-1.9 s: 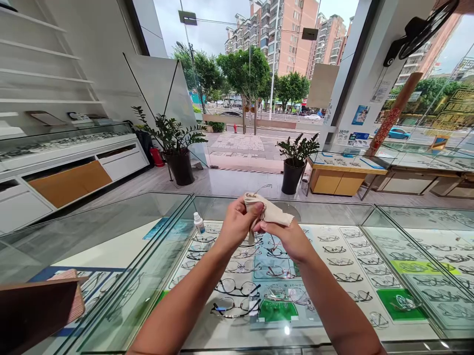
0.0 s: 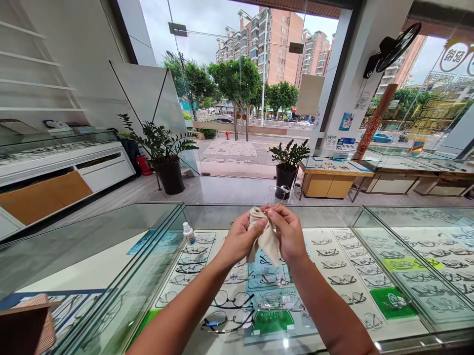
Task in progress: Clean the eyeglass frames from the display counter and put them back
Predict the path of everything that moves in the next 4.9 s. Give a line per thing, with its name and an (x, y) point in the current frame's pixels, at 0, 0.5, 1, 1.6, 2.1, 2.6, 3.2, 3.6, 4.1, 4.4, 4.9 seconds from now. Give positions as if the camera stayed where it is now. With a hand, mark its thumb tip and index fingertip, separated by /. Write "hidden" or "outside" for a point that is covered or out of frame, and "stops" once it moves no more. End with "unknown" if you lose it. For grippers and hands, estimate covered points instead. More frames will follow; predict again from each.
beige cleaning cloth: (264, 237) (262, 234) (265, 225) (249, 236) (186, 283) (158, 294) (151, 303) stops
thin silver wire eyeglasses: (270, 207) (267, 207) (267, 207) (264, 219) (270, 234) (269, 247) (265, 240) (271, 211) (263, 205) stops
left hand: (267, 219)/(270, 216) (268, 220)/(269, 214) (268, 222)/(270, 219) (239, 220)/(247, 232) (186, 265)/(180, 266) (166, 277)/(159, 274) (273, 247)/(260, 216) (265, 219)/(249, 197) (257, 212)/(242, 195) (256, 212)/(240, 194) (258, 214)/(237, 196)
right hand: (269, 211)/(267, 213) (268, 211)/(266, 215) (270, 209)/(269, 213) (275, 215)/(272, 216) (282, 240)/(277, 240) (288, 248)/(283, 256) (284, 232)/(282, 245) (289, 215)/(294, 191) (276, 218)/(290, 201) (276, 216)/(289, 197) (276, 214)/(286, 195)

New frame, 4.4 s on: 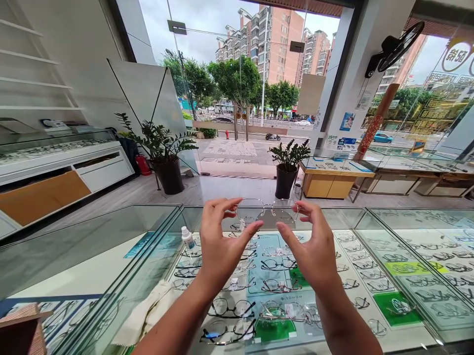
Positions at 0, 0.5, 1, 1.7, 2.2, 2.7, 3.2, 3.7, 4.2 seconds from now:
thin silver wire eyeglasses: (267, 211) (266, 213) (267, 214) (269, 212) (270, 214) (271, 219) (264, 245) (259, 236) (251, 240)
left hand: (259, 219)/(242, 200) (262, 222)/(239, 203) (263, 222)/(241, 205) (262, 219)/(246, 202) (266, 224)/(246, 207) (266, 230)/(244, 211) (255, 259)/(223, 230) (255, 245)/(233, 226) (248, 247)/(233, 231)
right hand: (280, 223)/(294, 203) (281, 222)/(291, 201) (281, 220)/(289, 203) (283, 220)/(297, 206) (284, 221)/(293, 203) (286, 229)/(298, 209) (319, 259)/(307, 235) (291, 234)/(286, 224) (278, 238)/(272, 231)

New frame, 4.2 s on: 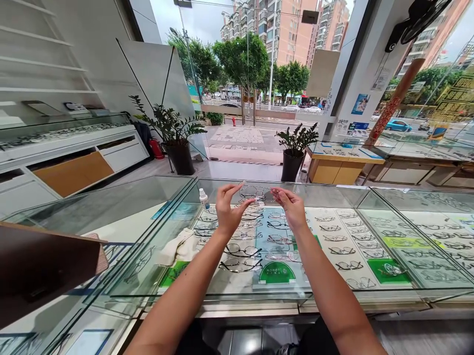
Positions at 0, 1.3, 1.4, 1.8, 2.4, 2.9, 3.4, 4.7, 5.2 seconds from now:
thin silver wire eyeglasses: (257, 193) (261, 204) (262, 204) (264, 200) (264, 194) (284, 201) (289, 202) (275, 212) (275, 212)
left hand: (254, 199)/(242, 186) (263, 210)/(259, 192) (263, 210)/(260, 192) (264, 205)/(263, 209) (267, 199)/(266, 204) (279, 203)/(278, 203) (286, 209)/(285, 202) (249, 263)/(245, 255) (245, 268)/(244, 270)
right hand: (280, 191)/(275, 189) (269, 205)/(268, 208) (269, 207)/(268, 210) (269, 200)/(268, 201) (271, 203)/(271, 201) (318, 190)/(322, 202) (313, 188)/(308, 193) (309, 189)/(316, 202) (307, 187)/(314, 201)

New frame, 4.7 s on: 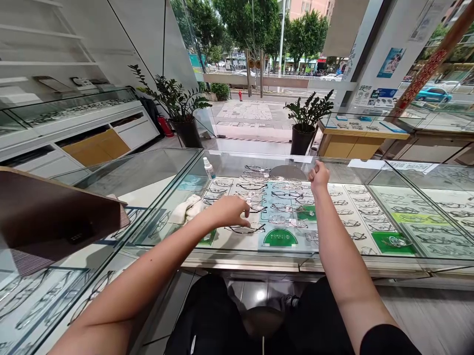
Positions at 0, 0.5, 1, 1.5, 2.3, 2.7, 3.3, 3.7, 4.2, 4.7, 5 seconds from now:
black-rimmed eyeglasses with blue tag: (247, 229) (249, 229) (264, 172) (264, 177) (261, 172) (264, 171) (252, 170) (256, 169) (263, 175) (273, 175) (278, 171)
left hand: (250, 226)/(247, 219) (246, 229)/(246, 231) (264, 173)/(263, 176) (263, 178)/(262, 181) (258, 175)/(258, 179) (258, 175)/(258, 179) (244, 164)/(245, 167) (254, 172)/(253, 174) (257, 177)/(257, 180) (225, 161)/(224, 156) (216, 168)/(198, 162)
right hand: (315, 159)/(322, 173) (314, 156)/(320, 171) (285, 161)/(295, 177) (266, 179)/(273, 176) (283, 164)/(287, 170) (267, 176)/(262, 174) (270, 173)/(269, 179) (258, 179)/(257, 166) (255, 183)/(251, 179) (264, 174)/(257, 172) (269, 171)/(262, 171)

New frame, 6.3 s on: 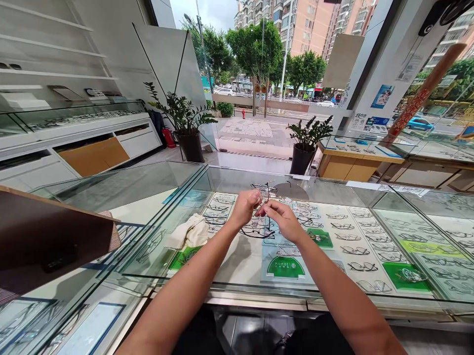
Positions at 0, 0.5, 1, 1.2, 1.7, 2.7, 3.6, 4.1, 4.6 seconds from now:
beige cleaning cloth: (187, 233) (187, 233) (187, 233) (187, 233) (187, 233) (187, 233) (197, 227) (246, 189) (280, 186)
black-rimmed eyeglasses with blue tag: (268, 202) (269, 203) (282, 200) (281, 200) (289, 198) (292, 198) (290, 196) (288, 197) (285, 190)
small white spray bottle: (256, 200) (252, 199) (260, 205) (260, 207) (228, 184) (221, 187) stops
left hand: (259, 190)/(257, 206) (258, 190)/(255, 206) (271, 203)/(256, 212) (272, 205)/(257, 213) (232, 177)/(233, 185) (224, 193)/(214, 179) (191, 210)/(189, 216) (238, 172)/(233, 174) (277, 183)/(270, 187)
right hand: (264, 207)/(259, 216) (265, 207)/(260, 216) (281, 195)/(271, 201) (279, 196)/(271, 203) (289, 190)/(282, 194) (290, 190)/(282, 193) (287, 193)/(279, 196) (286, 193)/(277, 199) (281, 192)/(273, 199)

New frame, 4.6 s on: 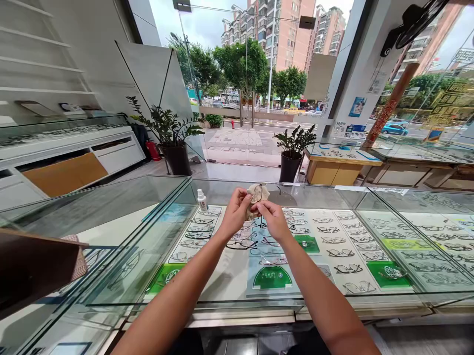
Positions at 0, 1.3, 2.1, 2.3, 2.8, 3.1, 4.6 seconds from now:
beige cleaning cloth: (257, 196) (257, 209) (256, 207) (257, 202) (258, 201) (257, 205) (262, 223)
black-rimmed eyeglasses with blue tag: (262, 200) (248, 204) (246, 207) (250, 203) (251, 202) (248, 204) (258, 207)
left hand: (253, 194)/(248, 198) (248, 197)/(248, 205) (243, 193)/(247, 204) (254, 204)/(255, 197) (252, 201)/(254, 199) (245, 194)/(249, 203) (256, 203)/(261, 209)
right hand: (258, 203)/(251, 210) (247, 215)/(243, 216) (249, 215)/(246, 217) (252, 212)/(250, 213) (252, 212)/(250, 213) (249, 213)/(246, 214) (262, 201)/(257, 204)

